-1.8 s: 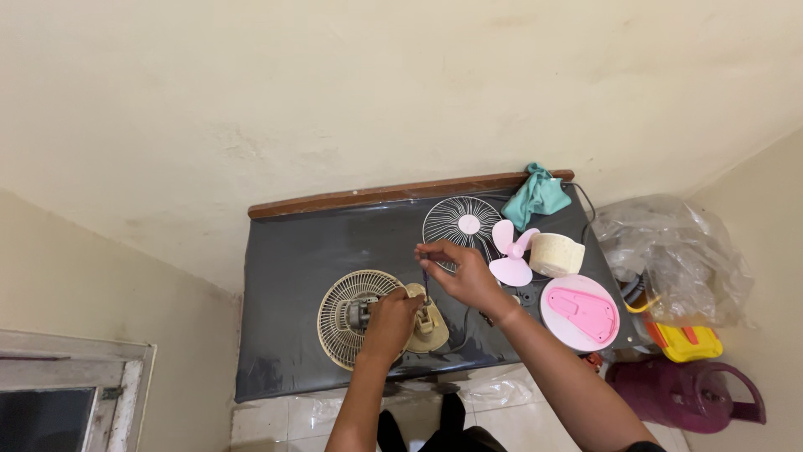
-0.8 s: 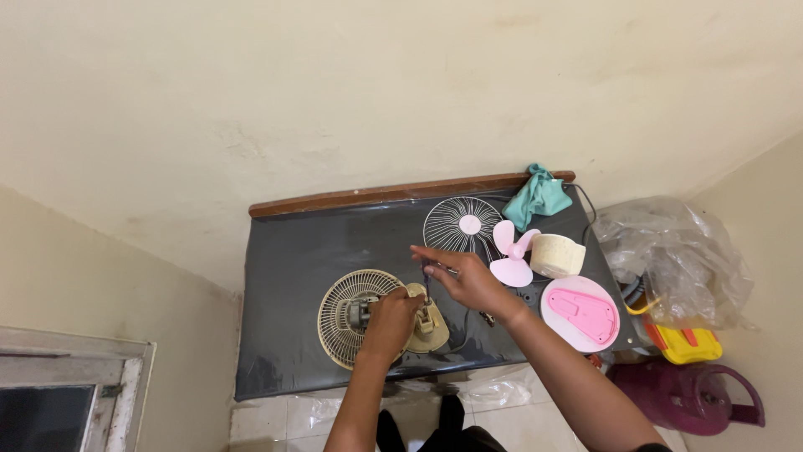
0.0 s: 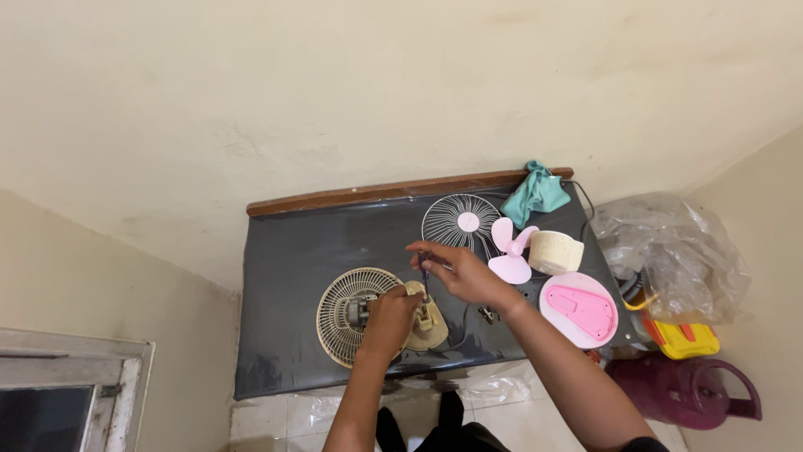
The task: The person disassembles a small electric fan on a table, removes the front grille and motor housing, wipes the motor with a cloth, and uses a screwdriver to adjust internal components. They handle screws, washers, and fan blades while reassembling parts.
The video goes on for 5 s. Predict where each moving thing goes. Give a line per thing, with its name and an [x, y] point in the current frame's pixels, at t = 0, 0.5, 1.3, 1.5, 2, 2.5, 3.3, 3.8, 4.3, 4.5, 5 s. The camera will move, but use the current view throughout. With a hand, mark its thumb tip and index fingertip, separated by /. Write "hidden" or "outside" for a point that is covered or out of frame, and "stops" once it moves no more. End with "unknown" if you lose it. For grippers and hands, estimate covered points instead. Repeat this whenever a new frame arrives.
thin blue screwdriver: [424, 275] [426, 277] [424, 280] [425, 278] [425, 278] [424, 281] [426, 280] [431, 280] [480, 275] [479, 282] [456, 290]
left hand: [412, 306]/[423, 296] [411, 307]/[423, 295] [413, 306]/[424, 295] [412, 306]/[424, 294] [413, 307]/[425, 296] [413, 306]/[424, 296] [414, 307]/[425, 296] [415, 305]/[424, 297] [417, 307]/[413, 286] [413, 310]/[406, 287] [399, 314]/[380, 282]
right hand: [424, 267]/[407, 248] [428, 268]/[410, 257] [420, 271]/[409, 247] [426, 269]/[417, 247] [419, 270]/[410, 249] [420, 273]/[411, 252] [423, 272]/[413, 252] [432, 273]/[428, 250] [481, 282]/[490, 272] [481, 293]/[486, 290] [464, 305]/[472, 305]

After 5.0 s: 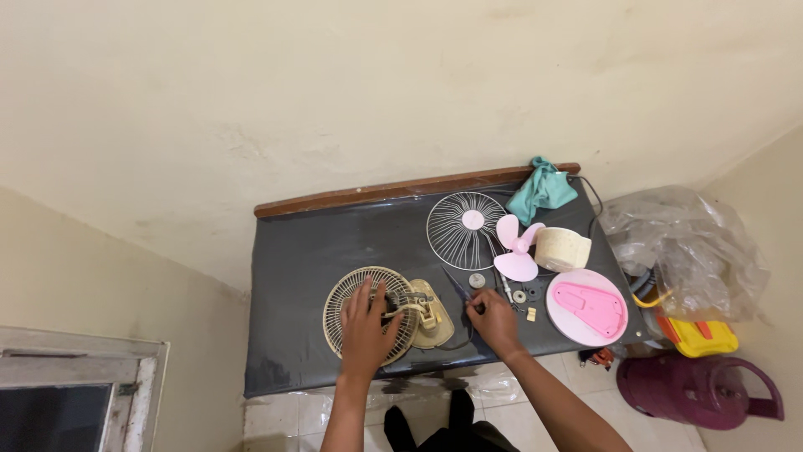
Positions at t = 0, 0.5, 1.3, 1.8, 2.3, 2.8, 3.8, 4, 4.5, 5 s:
thin blue screwdriver: [459, 289] [442, 281] [434, 275] stops
small whitish plastic gear: [477, 280] [477, 280] [477, 280] [477, 280] [477, 280] [471, 280] [428, 268] [414, 273] [369, 307] [366, 303]
left hand: [401, 314]/[382, 281] [384, 329]/[351, 291] [372, 320]/[352, 296] [372, 319]/[353, 304] [384, 323]/[370, 284] [409, 325]/[412, 286] [385, 325]/[363, 282] [377, 323]/[355, 289] [373, 324]/[359, 296] [373, 329]/[361, 297]
right hand: [467, 304]/[475, 304] [454, 298]/[458, 293] [415, 320]/[413, 286] [417, 314]/[411, 291] [461, 297]/[458, 270] [469, 291]/[469, 273] [427, 282]/[421, 259] [417, 289]/[414, 266] [385, 313]/[372, 296] [382, 312]/[373, 296]

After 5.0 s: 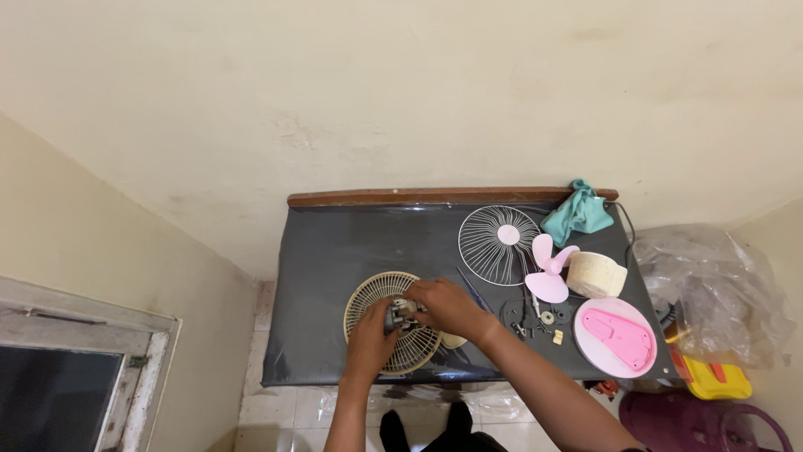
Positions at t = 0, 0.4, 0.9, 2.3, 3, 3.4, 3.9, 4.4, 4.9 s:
beige fan body with motor and rear grille: [400, 321] [402, 322] [398, 318] [404, 317] [403, 314] [402, 310] [403, 301] [404, 289] [399, 292]
left hand: [401, 331]/[393, 297] [400, 331]/[393, 299] [398, 330]/[394, 297] [403, 324]/[419, 291] [397, 321]/[430, 295] [402, 316]/[431, 292] [396, 312]/[429, 283] [398, 313]/[433, 280] [390, 320]/[425, 288]
right hand: [414, 316]/[406, 299] [411, 319]/[405, 299] [417, 310]/[414, 288] [449, 305]/[444, 296] [450, 307]/[439, 299] [450, 308]/[440, 300] [455, 300]/[450, 288] [462, 304]/[447, 287] [442, 321]/[451, 296]

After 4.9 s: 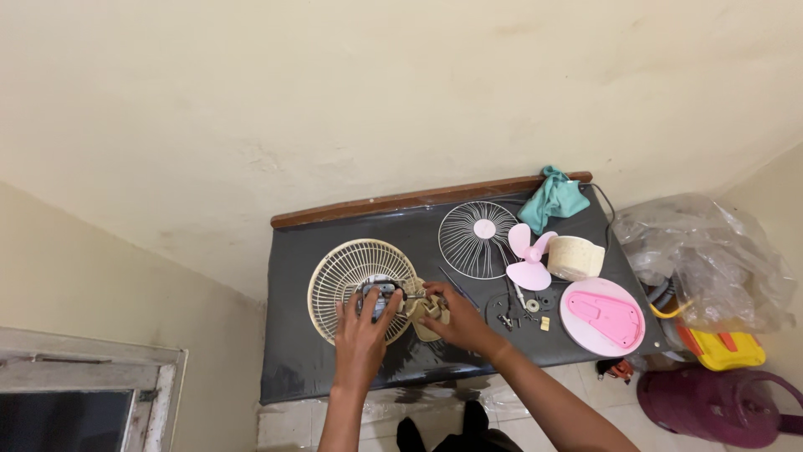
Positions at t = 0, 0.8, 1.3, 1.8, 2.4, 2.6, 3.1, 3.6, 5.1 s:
beige fan body with motor and rear grille: [376, 298] [377, 282] [384, 271] [387, 272] [385, 276] [385, 277] [386, 278] [388, 282] [395, 328]
left hand: [371, 326]/[399, 290] [387, 304]/[414, 276] [406, 297]/[428, 274] [418, 301]/[433, 277] [413, 297]/[432, 277] [415, 297]/[432, 279] [421, 294]/[435, 278] [427, 295]/[437, 279] [389, 337]/[390, 303]
right hand: [424, 321]/[429, 295] [422, 315]/[431, 286] [423, 314]/[428, 287] [422, 317]/[423, 297] [424, 309]/[422, 292] [432, 300]/[430, 285] [434, 304]/[435, 291] [438, 300]/[434, 289] [400, 319]/[393, 309]

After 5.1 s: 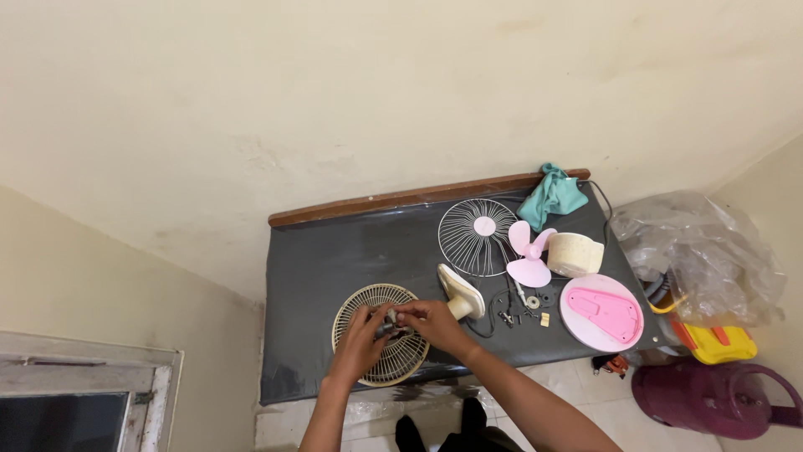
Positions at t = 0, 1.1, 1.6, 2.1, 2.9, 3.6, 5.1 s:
small metal screw: hidden hidden hidden hidden [504, 293] [435, 302] [398, 308]
left hand: [388, 336]/[390, 302] [396, 321]/[400, 304] stops
right hand: [400, 318]/[393, 308] [402, 318]/[400, 309] [422, 321]/[423, 308] [504, 315]/[512, 306] [507, 297]/[503, 291] [441, 307]/[437, 298] [402, 313]/[395, 306]

